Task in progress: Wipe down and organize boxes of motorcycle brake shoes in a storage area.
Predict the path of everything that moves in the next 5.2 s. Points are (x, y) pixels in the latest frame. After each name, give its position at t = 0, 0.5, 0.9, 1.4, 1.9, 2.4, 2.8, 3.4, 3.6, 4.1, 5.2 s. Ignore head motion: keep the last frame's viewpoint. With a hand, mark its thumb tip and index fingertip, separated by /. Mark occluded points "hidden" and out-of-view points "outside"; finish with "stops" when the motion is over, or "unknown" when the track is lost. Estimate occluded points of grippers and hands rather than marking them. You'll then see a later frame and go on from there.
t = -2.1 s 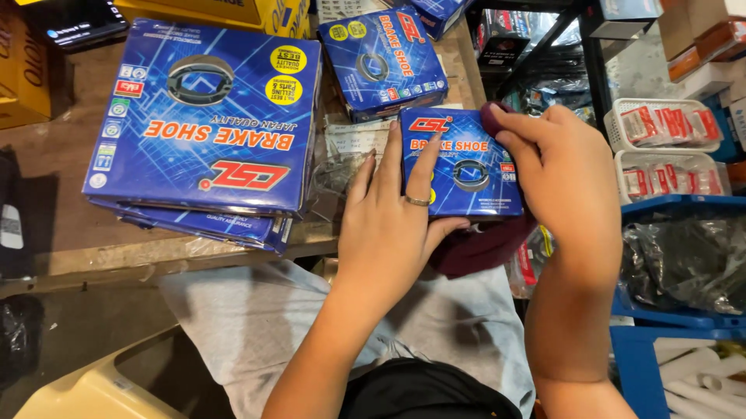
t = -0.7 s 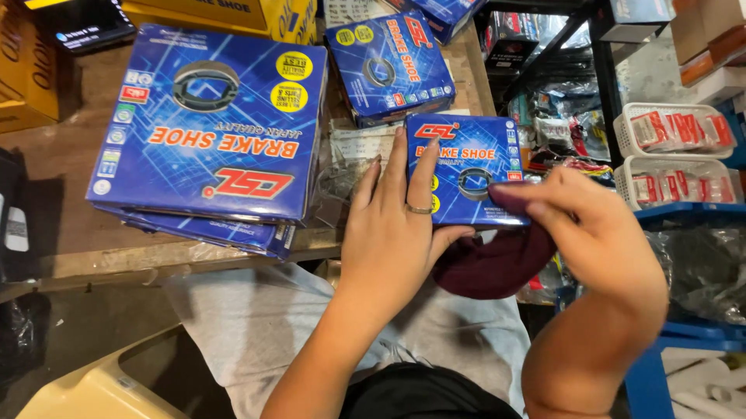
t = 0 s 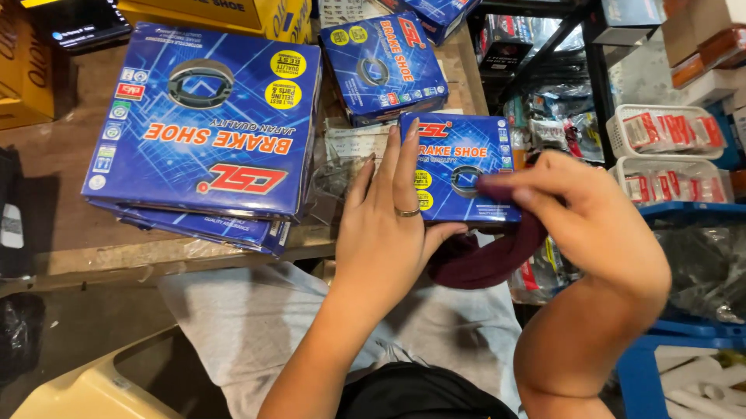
maroon cloth: (492, 251) (469, 245) (476, 249) (458, 197) (470, 212) (476, 216) (482, 226) (463, 184) (466, 252) (473, 248) (450, 187)
left hand: (466, 231)/(409, 138) (464, 232)/(408, 142) (465, 231)/(410, 146) (452, 220)/(413, 143) (457, 226)/(425, 140) (456, 234)/(459, 155) (456, 234)/(458, 163) (461, 231)/(399, 138) (467, 234)/(391, 139) (467, 232)/(397, 136) (449, 230)/(405, 145)
right hand: (522, 199)/(487, 186) (484, 208)/(456, 188) (438, 142)/(422, 119) (437, 220)/(422, 186) (497, 210)/(476, 196) (497, 228)/(480, 204) (525, 224)/(494, 215) (451, 210)/(442, 139) (437, 174)/(427, 105) (433, 193)/(432, 112) (424, 194)/(431, 108)

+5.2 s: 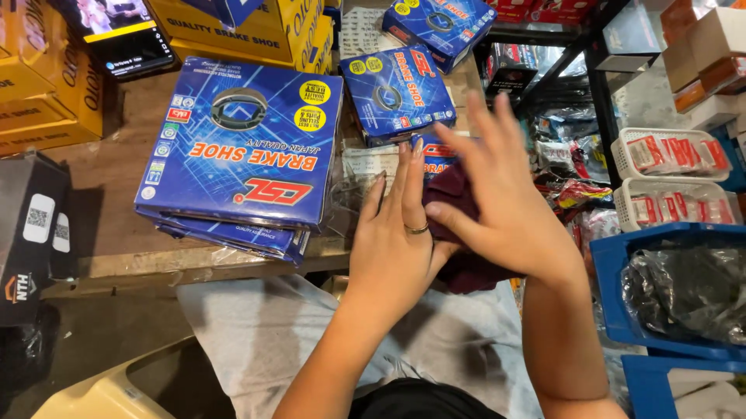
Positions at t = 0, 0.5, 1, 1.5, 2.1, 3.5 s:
maroon cloth: (458, 200) (466, 234) (466, 244) (471, 275) (487, 178) (492, 230)
left hand: (457, 242)/(416, 162) (450, 235)/(418, 159) (457, 238)/(417, 160) (450, 237)/(415, 158) (446, 232)/(416, 160) (472, 240)/(421, 161)
right hand: (434, 206)/(440, 129) (464, 253)/(464, 222) (477, 244)/(472, 218) (435, 199)/(437, 137) (418, 245)/(422, 187) (527, 206)/(484, 190)

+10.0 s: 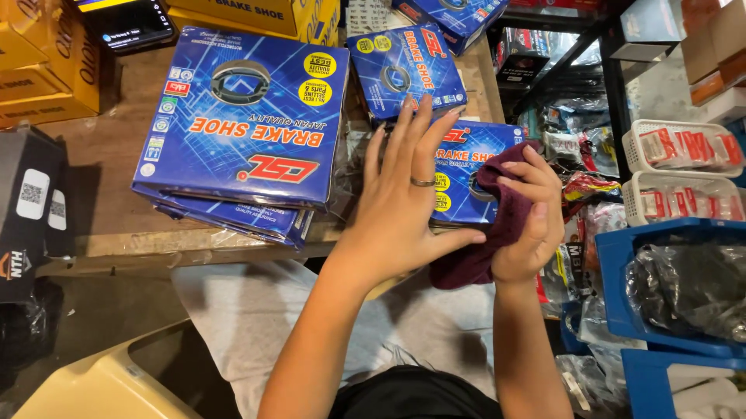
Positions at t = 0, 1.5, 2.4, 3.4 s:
maroon cloth: (504, 219) (503, 221) (497, 221) (485, 229)
right hand: (538, 204)/(499, 184) (537, 206)/(499, 186) (510, 211)/(501, 190) (473, 165)/(472, 120)

